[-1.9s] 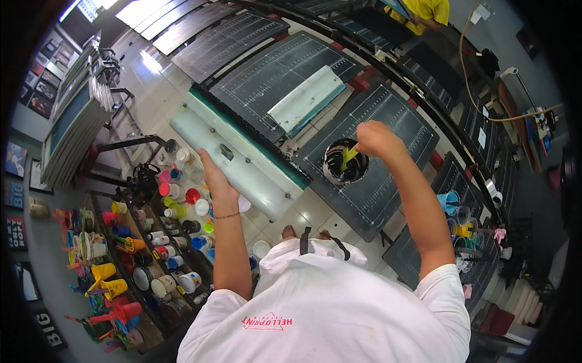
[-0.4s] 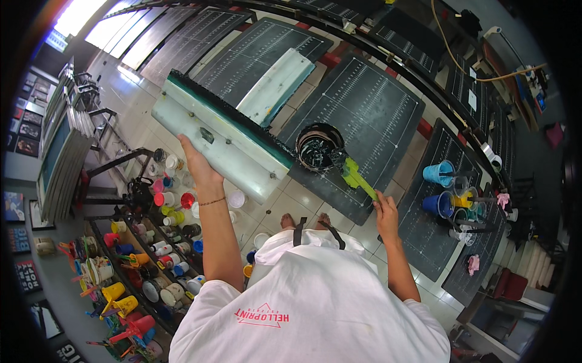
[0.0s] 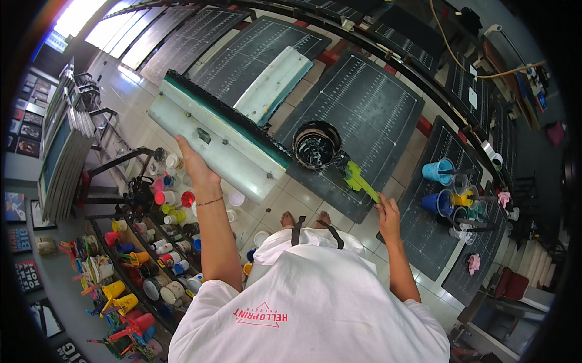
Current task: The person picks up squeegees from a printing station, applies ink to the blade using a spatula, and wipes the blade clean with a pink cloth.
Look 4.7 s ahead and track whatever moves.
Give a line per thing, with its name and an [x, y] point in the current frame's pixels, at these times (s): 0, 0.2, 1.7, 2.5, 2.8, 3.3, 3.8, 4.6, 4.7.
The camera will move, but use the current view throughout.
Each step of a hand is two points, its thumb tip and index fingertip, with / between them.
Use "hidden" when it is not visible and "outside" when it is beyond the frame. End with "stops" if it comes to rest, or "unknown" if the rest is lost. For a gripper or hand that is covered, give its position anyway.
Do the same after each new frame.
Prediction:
aluminum squeegee with green blade: [218, 135] [219, 136] [227, 130] [240, 106] [241, 103] [245, 98] [249, 93] [262, 102] [263, 101]
lime-green ink spatula: [357, 180] [361, 181] [349, 182] [358, 177] [354, 174] [346, 167] [338, 147] [341, 100] [342, 98]
left hand: [178, 135]/[194, 121] [179, 136]/[196, 122] [187, 128]/[203, 115] [202, 101]/[218, 92] [204, 98]/[219, 89] [214, 95]/[229, 92] [224, 89]/[236, 88] [247, 102]/[247, 100] [248, 102]/[248, 101]
right hand: [378, 204]/[379, 193] [383, 207]/[384, 196] [370, 207]/[360, 216] [390, 211]/[392, 200] [386, 210]/[390, 198] [376, 202]/[379, 190] [367, 191]/[372, 177] [376, 153]/[380, 139] [377, 150]/[381, 136]

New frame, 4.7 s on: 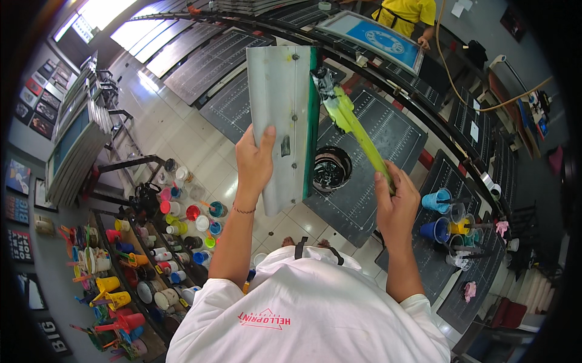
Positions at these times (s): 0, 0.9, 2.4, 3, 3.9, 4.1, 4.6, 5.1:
aluminum squeegee with green blade: [285, 125] [259, 129] [263, 123] [269, 120] [287, 126] [289, 129] [294, 135] [273, 142]
lime-green ink spatula: [352, 128] [358, 204] [368, 208] [366, 209] [359, 172] [358, 160] [368, 124] [377, 154]
left hand: [273, 124]/[271, 123] [225, 129]/[240, 121] [225, 115]/[242, 107] [232, 109]/[254, 101] [254, 113]/[274, 110] [256, 116]/[279, 113] [264, 123]/[285, 123] [248, 123]/[273, 128]
right hand: [379, 174]/[383, 162] [380, 230]/[367, 235] [393, 239]/[383, 238] [401, 238]/[400, 230] [395, 204]/[395, 196] [395, 195]/[394, 187] [401, 159]/[397, 152] [408, 186]/[391, 190]

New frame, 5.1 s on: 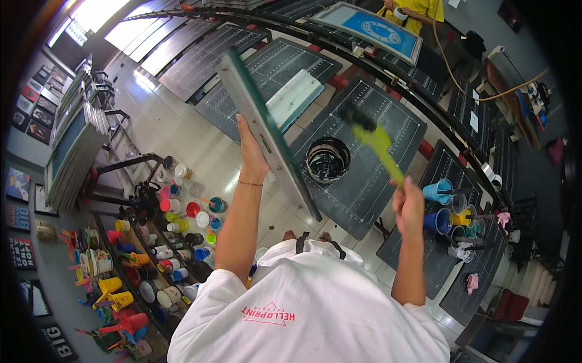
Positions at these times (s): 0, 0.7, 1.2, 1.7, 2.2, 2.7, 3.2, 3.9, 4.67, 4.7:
aluminum squeegee with green blade: [269, 134] [251, 128] [243, 128] [242, 128] [255, 129] [265, 133] [260, 137] [241, 138] [265, 148] [267, 148]
lime-green ink spatula: [376, 145] [353, 198] [355, 200] [349, 225] [320, 173] [309, 86] [359, 79] [360, 193] [378, 155] [375, 151]
left hand: [242, 116]/[269, 121] [253, 105]/[263, 104] [243, 101]/[252, 101] [243, 103]/[254, 98] [257, 112]/[272, 110] [273, 114]/[284, 128] [237, 115]/[265, 131] [209, 130]/[227, 140] [249, 155]/[234, 155] [251, 157]/[234, 158]
right hand: [409, 178]/[391, 182] [371, 220]/[359, 225] [373, 229]/[361, 232] [396, 246]/[393, 236] [374, 198]/[373, 188] [370, 123]/[364, 117] [409, 126]/[394, 126] [381, 216]/[371, 223] [405, 203]/[407, 190] [403, 202]/[406, 189]

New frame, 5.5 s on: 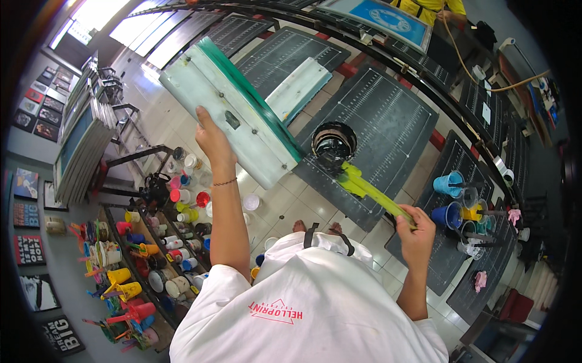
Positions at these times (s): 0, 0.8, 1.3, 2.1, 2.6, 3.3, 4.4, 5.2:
aluminum squeegee with green blade: [236, 113] [235, 110] [238, 118] [213, 182] [289, 223] [426, 293] [394, 343] [404, 342]
lime-green ink spatula: [366, 189] [355, 179] [361, 159] stops
pink cloth: [480, 280] [480, 280] [480, 280] [480, 280] [477, 273] [501, 272] [471, 309] [435, 323]
left hand: [198, 108]/[217, 106] [189, 104]/[208, 93] [194, 111]/[212, 100] [190, 179]/[209, 165] [256, 228]/[269, 204] [421, 312]/[404, 299] [390, 355]/[374, 350] [403, 354]/[387, 343]
right hand: [399, 216]/[400, 206] [392, 205]/[390, 195] [400, 190]/[394, 185] [425, 257]/[413, 246] [481, 273]/[484, 275] [503, 264]/[508, 245] [477, 299]/[474, 294] [449, 319]/[428, 312]

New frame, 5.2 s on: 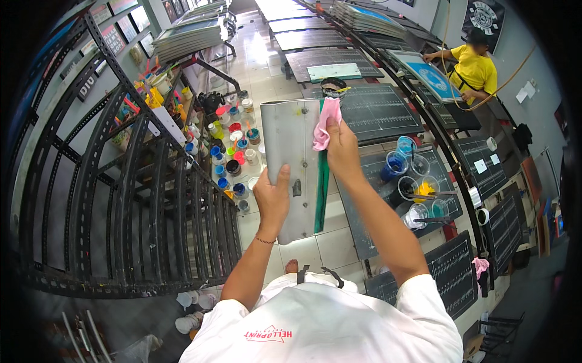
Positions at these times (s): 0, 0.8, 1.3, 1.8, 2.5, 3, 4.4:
aluminum squeegee with green blade: [295, 168] [298, 170] [286, 149] [262, 152] [299, 185] [302, 199] [296, 196]
pink cloth: [326, 123] [320, 122] [311, 163] [332, 226] [329, 180] [331, 193] [301, 227]
left hand: [286, 164]/[281, 165] [287, 160]/[285, 163] [261, 127]/[270, 136] [233, 139]/[248, 139] [285, 166]/[300, 166] [290, 179]/[308, 181] [293, 174]/[311, 183]
right hand: [336, 114]/[324, 120] [325, 115]/[316, 129] [315, 157]/[315, 167] [337, 209]/[337, 216] [331, 176]/[329, 157] [332, 184]/[324, 174] [312, 227]/[302, 215]

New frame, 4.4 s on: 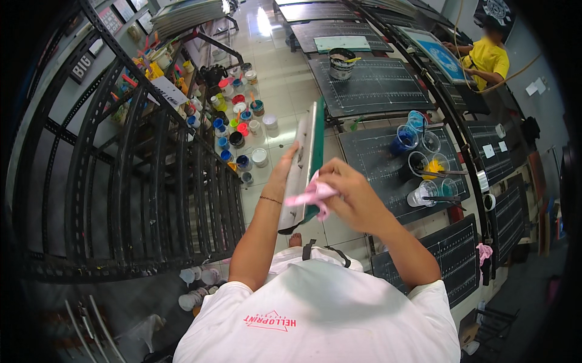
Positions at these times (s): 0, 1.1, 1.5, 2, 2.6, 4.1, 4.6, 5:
aluminum squeegee with green blade: [305, 165] [274, 173] [261, 150] [238, 98] [274, 118] [299, 132] [306, 132] [303, 127]
pink cloth: [312, 196] [345, 136] [342, 140] [346, 134] [318, 145] [354, 149] [341, 176] [332, 166]
left hand: [302, 141]/[321, 152] [281, 161]/[314, 169] [243, 147]/[284, 149] [245, 116]/[242, 111] [260, 122]/[272, 117] [288, 131]/[292, 129] [298, 129]/[302, 127] [295, 125]/[303, 126]
right hand: [324, 197]/[313, 184] [348, 125]/[337, 112] [349, 130]/[340, 118] [358, 120]/[355, 99] [332, 157]/[326, 144] [381, 148]/[374, 133] [351, 189]/[349, 169] [340, 172]/[335, 153]

